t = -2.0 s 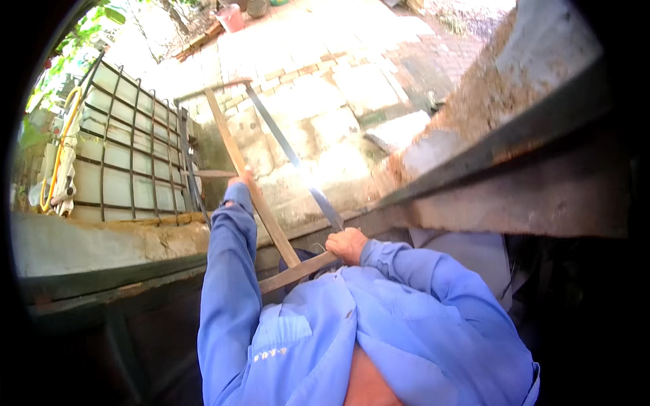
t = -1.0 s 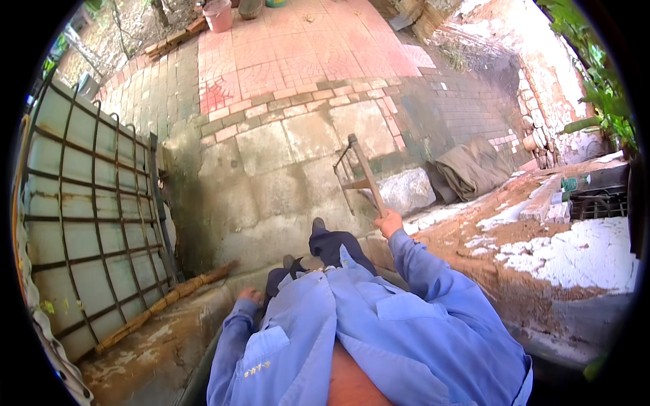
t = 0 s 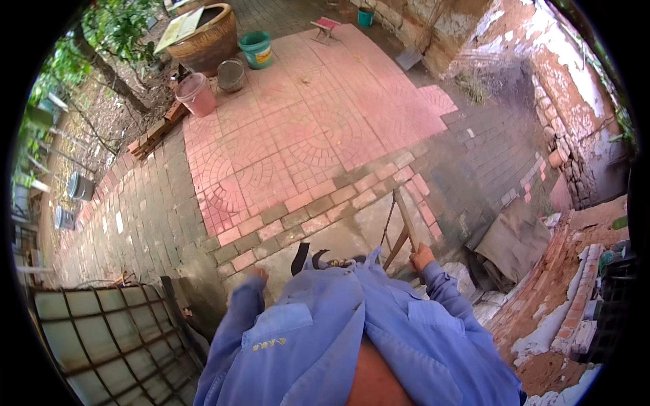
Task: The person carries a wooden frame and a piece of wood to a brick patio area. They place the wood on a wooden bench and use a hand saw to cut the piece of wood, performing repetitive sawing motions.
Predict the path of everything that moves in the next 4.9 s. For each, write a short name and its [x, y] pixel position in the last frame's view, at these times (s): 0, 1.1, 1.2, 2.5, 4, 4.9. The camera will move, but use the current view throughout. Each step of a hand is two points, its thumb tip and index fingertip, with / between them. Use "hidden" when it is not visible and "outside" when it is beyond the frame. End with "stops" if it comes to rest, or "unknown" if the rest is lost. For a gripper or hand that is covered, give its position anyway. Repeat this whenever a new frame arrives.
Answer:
wooden frame saw: [399, 240] [332, 34] [328, 29] outside outside outside
left hand: [266, 272]/[263, 274] [252, 99]/[251, 103] [255, 85]/[255, 88] outside outside outside
right hand: [410, 253]/[413, 251] [343, 39]/[347, 40] [341, 34]/[345, 36] outside outside outside

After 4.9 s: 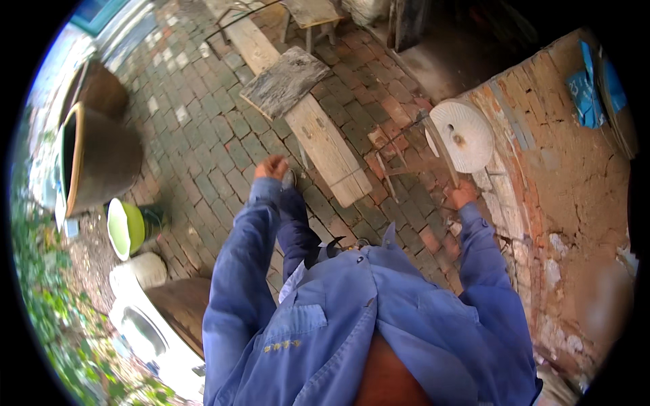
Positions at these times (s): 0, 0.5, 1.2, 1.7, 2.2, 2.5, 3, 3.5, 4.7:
wooden frame saw: [418, 167] [405, 135] [414, 130] [419, 140] [418, 145] [419, 145] [426, 173] [423, 175] [419, 176]
short weathered gray wood slab: [285, 82] [285, 82] [285, 87] [303, 111] [309, 107] [309, 107] [309, 107] [309, 107] [310, 123]
left hand: [286, 166]/[282, 160] [269, 83]/[254, 81] [275, 110]/[274, 111] [321, 134]/[329, 142] [282, 212]/[272, 212] [264, 256]/[258, 255] [323, 124]/[324, 112] [347, 116]/[343, 112] [305, 119]/[298, 99]
right hand: [448, 189]/[452, 181] [447, 151]/[459, 147] [449, 143]/[457, 142] [454, 159]/[461, 158] [444, 169]/[452, 169] [439, 175]/[447, 175] [449, 212]/[447, 210] [444, 221]/[443, 211] [448, 224]/[448, 223]

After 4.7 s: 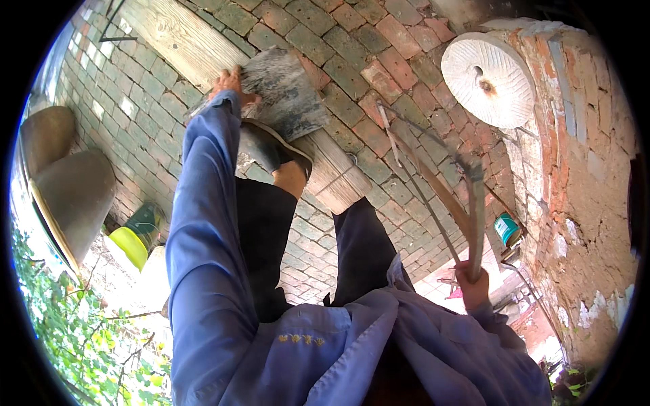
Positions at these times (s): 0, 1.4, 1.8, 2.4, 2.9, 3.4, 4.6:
wooden frame saw: [435, 185] [414, 64] [430, 62] [464, 84] [463, 101] [472, 104] [449, 77]
left hand: [257, 97]/[238, 66] [333, 79]/[323, 99] [329, 83]/[323, 107] [292, 104]/[277, 94] [328, 104]/[320, 129] [332, 110]/[316, 126] [298, 112]/[279, 120]
right hand: [457, 273]/[457, 270] [420, 292]/[446, 288] [424, 301]/[453, 289] [440, 330]/[467, 319] [431, 338]/[459, 326] [440, 335]/[467, 321] [423, 309]/[452, 298]

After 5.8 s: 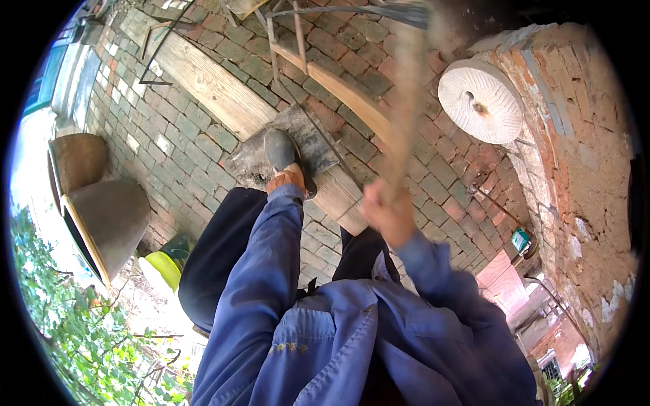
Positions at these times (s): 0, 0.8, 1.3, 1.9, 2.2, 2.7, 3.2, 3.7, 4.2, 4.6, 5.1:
wooden frame saw: [345, 93] [352, 97] [381, 130] [388, 140] [346, 87] [349, 111] [407, 140] [385, 135] [340, 82] [398, 141] [397, 137]
left hand: [302, 192]/[285, 177] [306, 188]/[290, 179] [305, 192]/[280, 175] [304, 190]/[285, 178] [298, 178]/[288, 173] [304, 190]/[284, 178] [305, 185]/[290, 179] [308, 191]/[287, 178] stops
right hand: [366, 213]/[378, 214] [363, 199]/[375, 205] [397, 254]/[412, 258] [410, 290]/[424, 290] [355, 183]/[367, 189] [376, 216]/[385, 225] [434, 311]/[450, 314] [405, 272]/[419, 276] [357, 181]/[368, 187] [425, 284]/[427, 291] [418, 286]/[433, 287]

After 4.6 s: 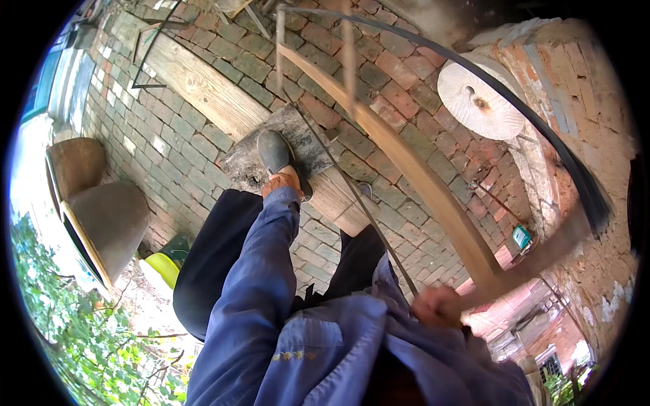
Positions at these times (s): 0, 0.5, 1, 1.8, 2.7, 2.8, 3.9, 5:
wooden frame saw: [391, 142] [390, 139] [322, 84] [368, 122] [379, 138] [360, 110] [412, 175] [326, 85]
right hand: [419, 295]/[422, 301] [411, 298]/[427, 299] [340, 191]/[349, 195] [377, 258]/[385, 256] [384, 273]/[390, 272] [372, 249]/[379, 248] [432, 349]/[445, 351] [346, 191]/[355, 193]

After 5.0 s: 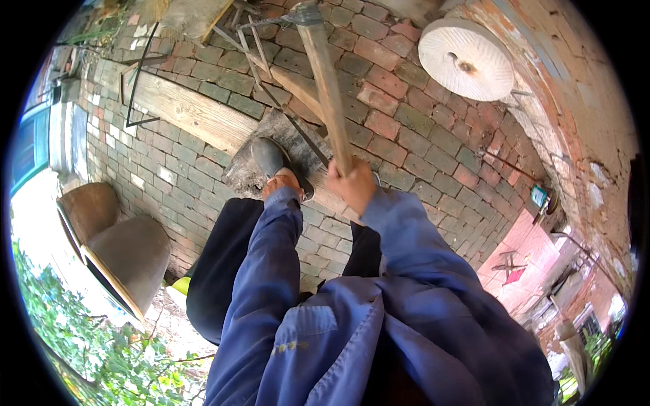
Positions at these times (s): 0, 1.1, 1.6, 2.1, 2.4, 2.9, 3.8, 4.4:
wooden frame saw: [295, 86] [356, 131] [392, 147] [323, 103] [370, 123] [386, 144] [349, 125] [380, 147]
right hand: [338, 183]/[348, 184] [398, 253]/[412, 256] [438, 307]/[447, 297] [368, 224]/[374, 219] [423, 281]/[439, 278] [430, 289]/[437, 293] [388, 238]/[398, 240] [452, 288]/[441, 294]

